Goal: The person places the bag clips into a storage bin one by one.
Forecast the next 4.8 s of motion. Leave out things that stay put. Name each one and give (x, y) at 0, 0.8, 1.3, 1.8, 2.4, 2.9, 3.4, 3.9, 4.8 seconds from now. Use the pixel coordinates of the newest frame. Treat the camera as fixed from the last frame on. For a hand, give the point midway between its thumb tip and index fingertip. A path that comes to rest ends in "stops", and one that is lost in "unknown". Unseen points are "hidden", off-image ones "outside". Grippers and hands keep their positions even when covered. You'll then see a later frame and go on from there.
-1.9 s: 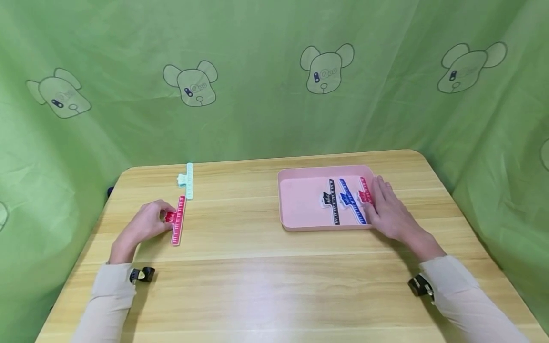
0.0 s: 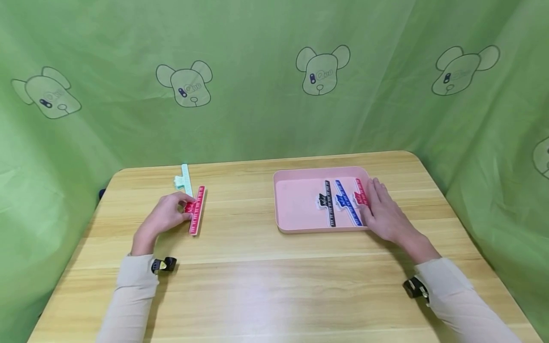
red bag clip: (196, 210) (208, 201) (215, 198) (224, 193) (233, 192) (245, 188) (252, 187) (260, 185) (276, 184)
left hand: (208, 208) (220, 200) (226, 198) (235, 194) (245, 192) (256, 188) (263, 187) (271, 186) (286, 184)

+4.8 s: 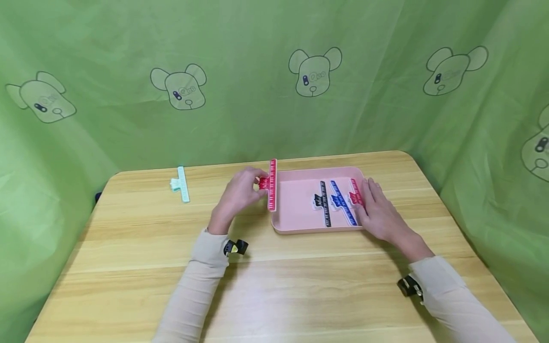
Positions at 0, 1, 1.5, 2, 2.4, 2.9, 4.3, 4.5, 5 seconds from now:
red bag clip: (271, 185) (292, 192) (293, 198) (298, 201) (302, 204) stops
left hand: (281, 185) (300, 191) (302, 194) (305, 203) (309, 205) (313, 203) (310, 195) (308, 194) (302, 192)

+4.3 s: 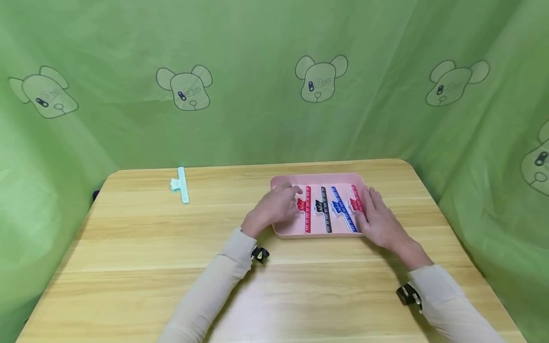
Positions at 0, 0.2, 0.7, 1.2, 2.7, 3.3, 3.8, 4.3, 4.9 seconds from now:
left hand: (312, 200) (309, 198) (305, 196) (296, 189) (263, 174) (254, 173) (246, 172) (233, 172) (222, 171)

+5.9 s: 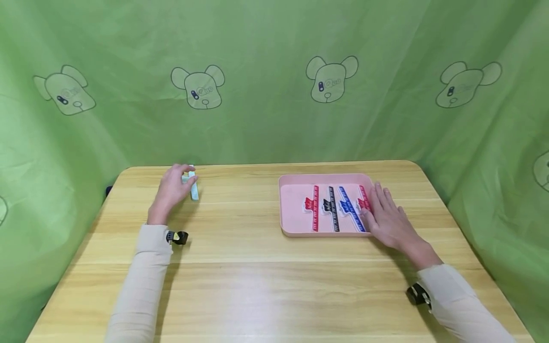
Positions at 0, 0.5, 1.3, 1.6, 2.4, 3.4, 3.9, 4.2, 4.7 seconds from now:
mint green bag clip: (191, 181) (191, 181) (192, 182) (192, 183) (193, 183) (196, 183) (201, 181) (207, 183) (217, 181)
left hand: (211, 173) (201, 178) (200, 180) (202, 182) (205, 182) (205, 182) (210, 180) (216, 181) (226, 180)

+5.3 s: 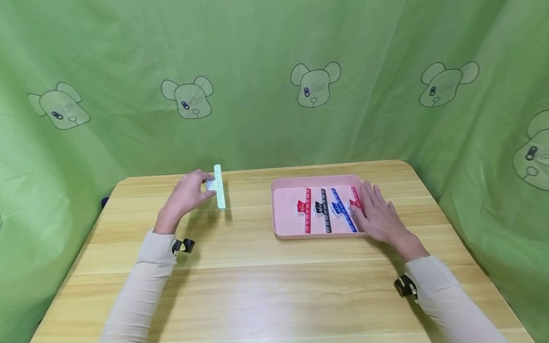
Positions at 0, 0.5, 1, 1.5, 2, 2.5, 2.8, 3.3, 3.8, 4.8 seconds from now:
mint green bag clip: (218, 186) (226, 184) (236, 184) (246, 184) (256, 186) (268, 189) (272, 190) (278, 194) (282, 198) (286, 204)
left hand: (229, 185) (237, 184) (247, 183) (256, 184) (267, 186) (278, 188) (282, 190) (287, 191) (290, 194) (295, 200)

